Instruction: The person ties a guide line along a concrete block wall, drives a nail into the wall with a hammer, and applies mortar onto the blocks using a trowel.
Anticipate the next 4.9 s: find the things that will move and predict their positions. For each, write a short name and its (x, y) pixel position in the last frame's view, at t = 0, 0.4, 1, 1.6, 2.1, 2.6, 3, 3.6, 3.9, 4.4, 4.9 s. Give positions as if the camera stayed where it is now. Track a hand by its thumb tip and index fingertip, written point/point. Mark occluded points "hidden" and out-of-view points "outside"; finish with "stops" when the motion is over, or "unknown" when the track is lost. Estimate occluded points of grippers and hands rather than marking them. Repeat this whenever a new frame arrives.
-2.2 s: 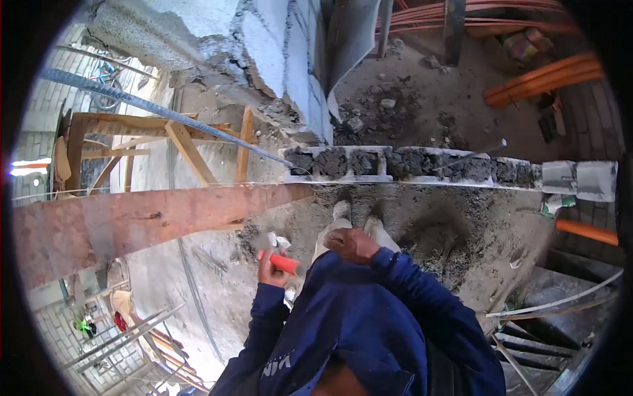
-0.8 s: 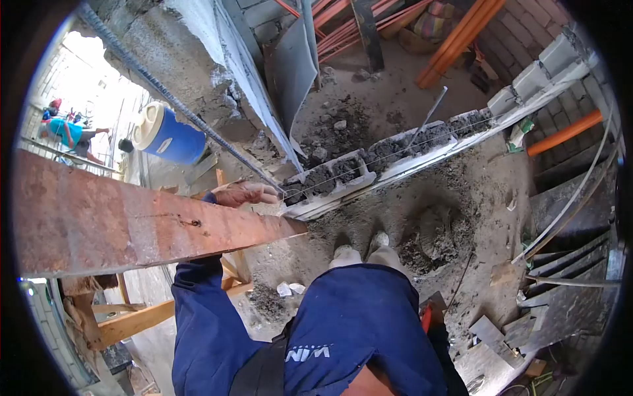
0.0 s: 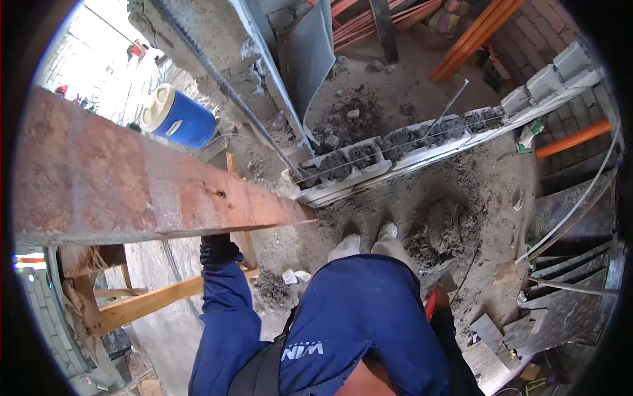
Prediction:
trowel with a red-orange handle: (434, 295) (439, 290) (447, 296) (417, 292) (410, 292) (408, 293) (406, 296) (430, 287) (457, 272) (435, 261) (430, 261)
left hand: (201, 193)/(218, 174) (215, 261)/(214, 260) (305, 259)/(306, 259) (385, 279)/(380, 273) (376, 280)/(372, 277) (371, 278)/(367, 276) (384, 272)/(381, 268) (389, 279)/(385, 272) (397, 275)/(392, 270) (405, 260)/(401, 258) (405, 257)/(402, 254)
right hand: (437, 284)/(433, 290) (443, 280)/(437, 287) (452, 288)/(446, 293) (416, 288)/(414, 292) (409, 289)/(406, 292) (405, 292)/(402, 296) (405, 294)/(400, 294) (428, 288)/(429, 287) (453, 273)/(455, 273) (434, 261)/(432, 263) (427, 260)/(425, 263)

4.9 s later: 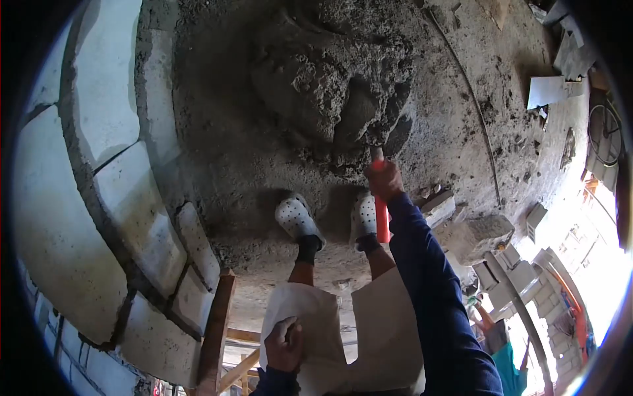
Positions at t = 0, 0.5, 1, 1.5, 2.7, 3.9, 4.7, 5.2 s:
trowel with a red-orange handle: (377, 160) (414, 200) outside hidden hidden hidden hidden hidden
left hand: (299, 329)/(294, 321) (298, 348)/(293, 338) outside (263, 375)/(257, 369) (183, 390)/(184, 380) (188, 380)/(197, 381) (179, 386)/(179, 382) (177, 382)/(179, 379)
right hand: (369, 172)/(374, 174) (397, 206)/(399, 207) outside unknown

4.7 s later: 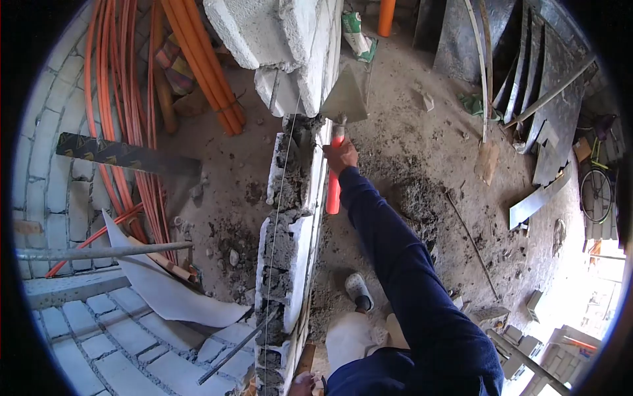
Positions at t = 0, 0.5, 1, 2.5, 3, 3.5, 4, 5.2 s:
trowel with a red-orange handle: (338, 137) (366, 121) (342, 164) (424, 293) (430, 266) (436, 274) (422, 283) (304, 239)
left hand: (311, 376)/(312, 373) (309, 374)/(310, 373) (310, 369)/(310, 366) (354, 349)/(351, 347) (334, 380)/(331, 380) (348, 378)/(345, 377) (344, 378)/(343, 373) (305, 380)/(306, 378)
right hand: (323, 148)/(335, 146) (348, 128)/(355, 129) (329, 171)/(347, 160) (418, 300)/(420, 300) (429, 269)/(431, 270) (433, 275)/(435, 275) (415, 289)/(421, 286) (293, 253)/(304, 242)

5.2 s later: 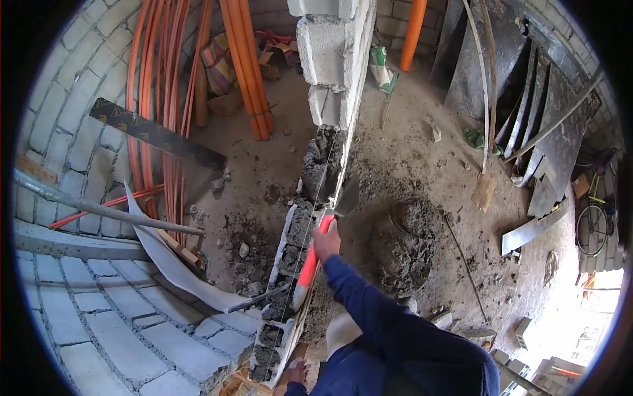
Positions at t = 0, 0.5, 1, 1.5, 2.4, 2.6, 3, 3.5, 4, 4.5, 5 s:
trowel with a red-orange handle: (327, 219) (332, 170) (335, 175) (341, 151) (365, 221) (365, 195) (363, 163) (381, 243) (413, 281) (407, 289) (409, 310)
left hand: (301, 361)/(303, 360) (299, 358)/(301, 359) (298, 352)/(297, 349) (302, 360)/(302, 357) (298, 356)/(297, 355) (301, 371)/(298, 366) (299, 363)/(300, 360) (326, 339)/(325, 341) (376, 319)/(373, 321) (373, 299)/(369, 301) (387, 307)/(382, 306)
right hand: (317, 228)/(327, 222) (324, 172)/(326, 170) (343, 196)/(343, 179) (341, 151)/(345, 150) (362, 234)/(369, 228) (370, 206)/(375, 202) (368, 171)/(372, 170) (375, 253)/(379, 252) (413, 279)/(407, 286) (407, 290)/(404, 295) (405, 308)/(406, 312)

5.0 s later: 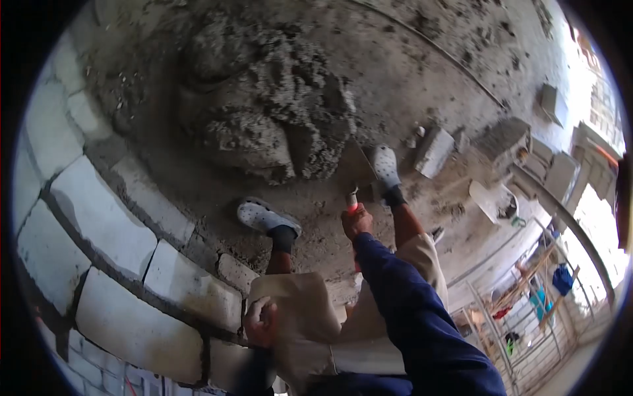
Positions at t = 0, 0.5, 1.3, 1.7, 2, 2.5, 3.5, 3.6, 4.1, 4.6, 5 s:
trowel with a red-orange handle: (353, 204) (315, 183) (365, 386) hidden hidden hidden (365, 119) (370, 65) (303, 95) (310, 101) hidden
left hand: (274, 307)/(268, 300) (268, 308)/(263, 303) (277, 364)/(271, 354) (333, 364)/(341, 359) (292, 378)/(298, 374) (277, 385)/(283, 381) (312, 309)/(303, 298) (334, 301)/(323, 292) (339, 293)/(326, 288) (325, 302)/(321, 296) (319, 334)/(316, 325)
right hand: (343, 209)/(351, 208) (306, 196)/(312, 195) (356, 394)/(371, 380) unknown

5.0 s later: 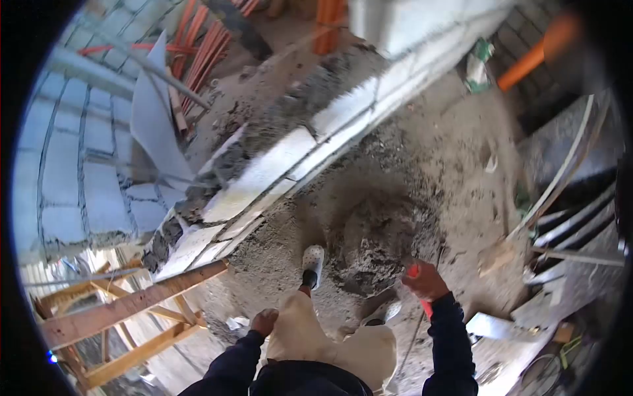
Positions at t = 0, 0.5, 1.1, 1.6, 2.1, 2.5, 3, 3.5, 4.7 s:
trowel with a red-orange handle: (411, 268) (263, 144) (293, 185) (364, 302) (377, 294) (375, 276) (391, 298) hidden (236, 152)
left hand: (278, 318)/(272, 313) (243, 316)/(244, 319) (250, 316)/(250, 318) (285, 331)/(278, 324) (301, 355)/(287, 343) (302, 346)/(290, 339) (298, 342)/(291, 338) (272, 349)/(269, 344) (248, 349)/(252, 351)
right hand: (403, 278)/(410, 269) (280, 148)/(276, 134) (296, 203)/(312, 203) (352, 306)/(359, 298) (374, 294)/(374, 299) (368, 276)/(371, 280) (387, 295)/(394, 293) (401, 325)/(408, 309) (243, 173)/(246, 159)

